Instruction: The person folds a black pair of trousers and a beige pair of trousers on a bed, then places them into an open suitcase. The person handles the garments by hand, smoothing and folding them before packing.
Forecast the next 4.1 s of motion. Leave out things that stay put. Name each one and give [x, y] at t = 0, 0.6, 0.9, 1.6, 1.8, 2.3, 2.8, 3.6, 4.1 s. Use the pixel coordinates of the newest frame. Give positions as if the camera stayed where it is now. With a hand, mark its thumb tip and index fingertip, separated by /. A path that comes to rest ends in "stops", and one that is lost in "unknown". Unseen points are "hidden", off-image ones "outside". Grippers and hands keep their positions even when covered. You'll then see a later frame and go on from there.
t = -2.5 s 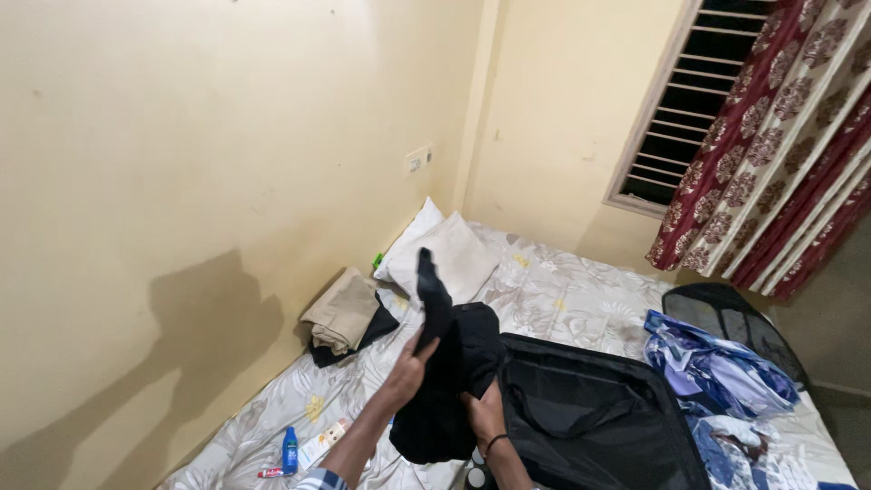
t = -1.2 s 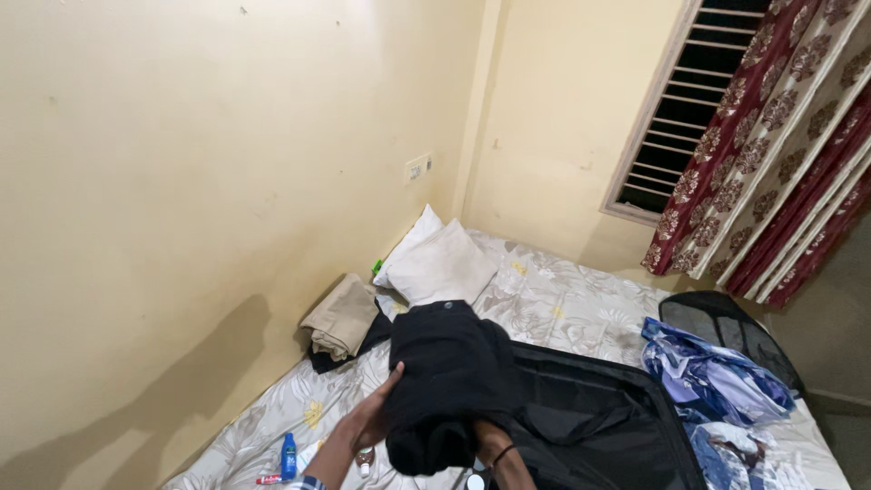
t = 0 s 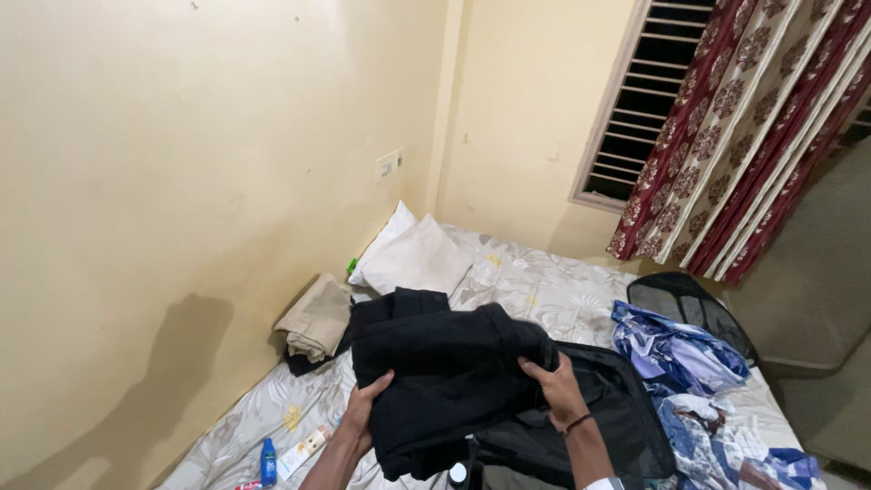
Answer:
black trousers: [446, 381] [425, 374] [412, 372] [422, 386] [425, 391] [420, 386] [433, 374] [423, 401] [409, 404]
left hand: [391, 375]/[398, 367] [383, 367]/[407, 366] [383, 364]/[398, 360] [393, 367]/[418, 377] [394, 373]/[424, 383] [388, 370]/[420, 370] [404, 361]/[432, 358] [369, 394]/[430, 392] [331, 359]/[388, 357]
right hand: [518, 363]/[517, 354] [485, 361]/[512, 346] [457, 355]/[470, 331] [458, 376]/[454, 358] [463, 381]/[448, 373] [491, 381]/[450, 387] [510, 397]/[477, 385] [493, 385]/[474, 382] [487, 388]/[475, 388]

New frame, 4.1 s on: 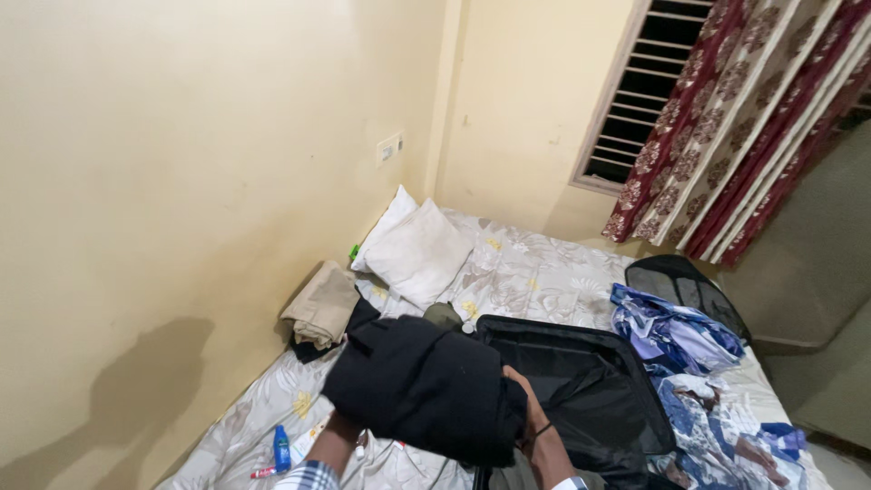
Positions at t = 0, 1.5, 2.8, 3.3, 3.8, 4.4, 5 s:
black trousers: [425, 388] [471, 433] outside outside outside outside outside
left hand: [347, 345]/[403, 342] [409, 395]/[432, 402] outside outside outside outside outside
right hand: [501, 372]/[488, 371] [545, 438]/[543, 416] outside outside outside outside outside

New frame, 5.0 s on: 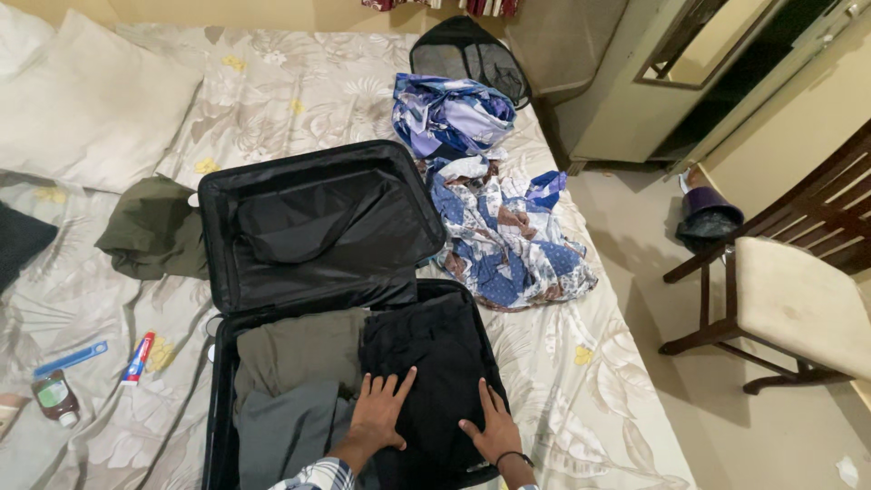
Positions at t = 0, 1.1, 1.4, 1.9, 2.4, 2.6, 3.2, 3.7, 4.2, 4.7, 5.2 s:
left hand: [402, 450]/[412, 370] [399, 445]/[424, 377] [402, 443]/[423, 382] [423, 449]/[447, 413] [417, 461]/[438, 415] [413, 442]/[436, 416] [415, 444]/[430, 405] [403, 433]/[393, 385] [288, 428]/[250, 384] [149, 446]/[102, 415] outside
right hand: [462, 424]/[483, 377] [467, 429]/[444, 376] [463, 430]/[445, 377] [464, 442]/[464, 384] [460, 442]/[457, 380] [454, 445]/[457, 384] [451, 424]/[460, 375] [441, 434]/[445, 396] [358, 410]/[371, 355] [244, 423]/[255, 362] [144, 415]/[153, 353]

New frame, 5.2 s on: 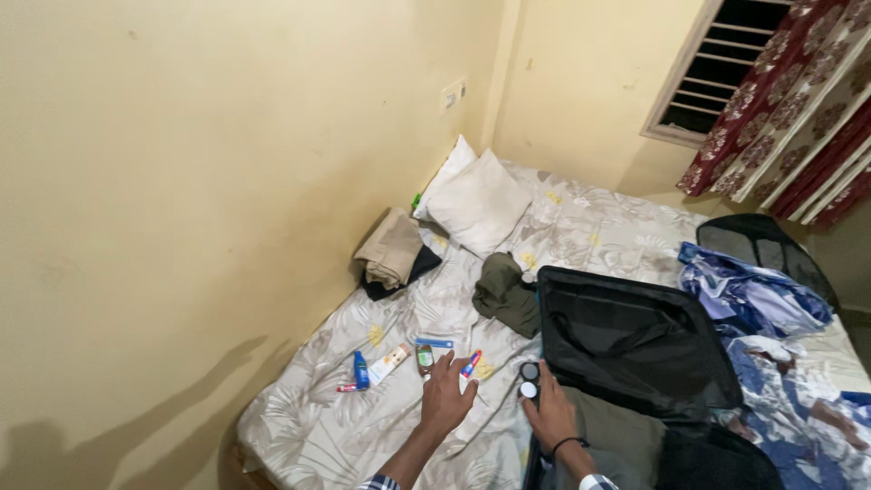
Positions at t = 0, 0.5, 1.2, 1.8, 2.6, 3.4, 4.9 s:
left hand: [476, 383]/[464, 358] [419, 358]/[401, 325] [433, 339]/[418, 310] [425, 329]/[412, 305] [385, 302]/[373, 280] [387, 283]/[380, 269] [386, 275]/[386, 278]
right hand: [523, 400]/[545, 361] [481, 361]/[507, 340] [492, 353]/[508, 338] [471, 337]/[479, 328] [418, 300]/[432, 292] [429, 297]/[443, 292] [415, 308]/[425, 301]

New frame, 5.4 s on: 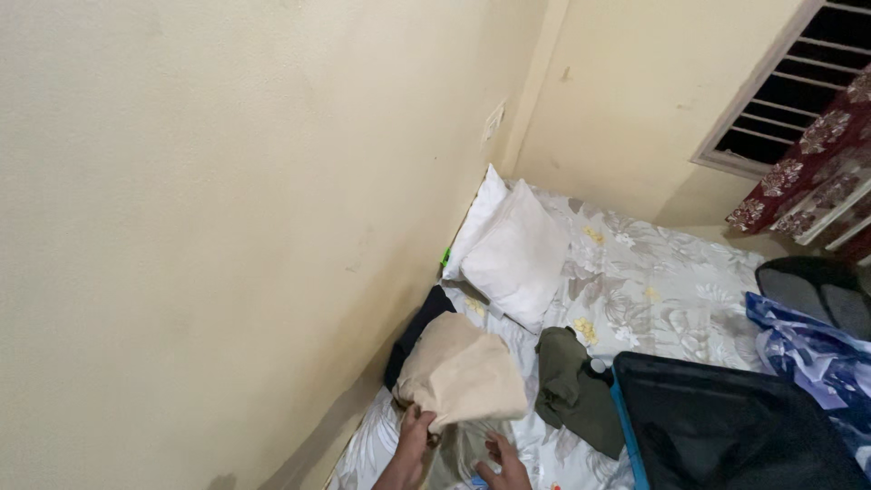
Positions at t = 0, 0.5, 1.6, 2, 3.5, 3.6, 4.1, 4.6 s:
beige trousers: [460, 373] [478, 469] outside outside outside outside outside outside
left hand: [433, 411]/[431, 401] [507, 473]/[512, 443] [459, 483]/[428, 486] outside outside outside outside outside
right hand: [469, 456]/[485, 422] outside/[509, 443] [603, 489]/[579, 478] outside/[626, 477] outside outside outside outside

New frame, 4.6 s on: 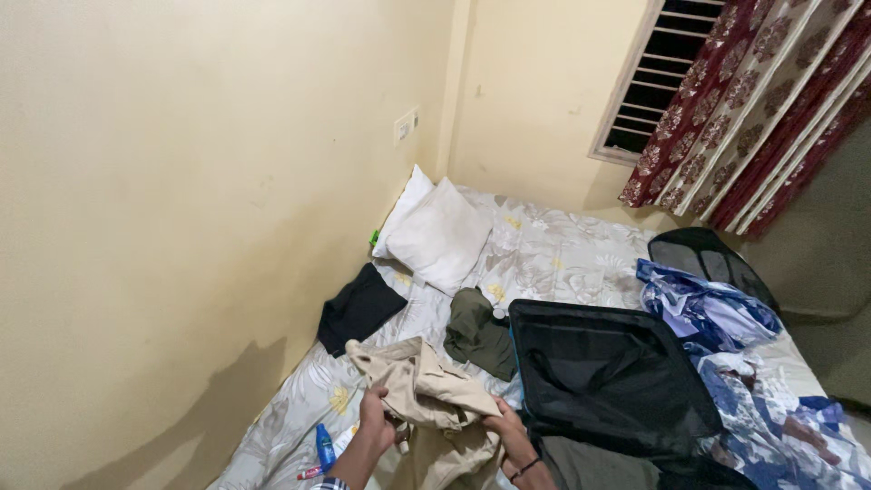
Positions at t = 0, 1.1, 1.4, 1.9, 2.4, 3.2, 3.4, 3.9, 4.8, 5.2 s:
beige trousers: [435, 408] [455, 413] [449, 396] [437, 375] [422, 368] [442, 386] [453, 379] [459, 387] [459, 408] [453, 399]
left hand: [387, 386]/[399, 381] [421, 371]/[417, 365] [409, 373]/[401, 362] [374, 351]/[377, 352] [356, 326]/[358, 307] [379, 332]/[384, 332] [391, 334]/[398, 335] [442, 353]/[456, 351] [432, 359]/[451, 359] [427, 334]/[446, 337]
right hand: [485, 421]/[478, 394] [518, 402]/[511, 399] [516, 385]/[511, 377] [505, 361]/[501, 352] [504, 356]/[504, 346] [532, 369]/[529, 359] [533, 374]/[531, 365] [481, 371]/[481, 360] [512, 392]/[537, 368] [493, 403]/[491, 399]

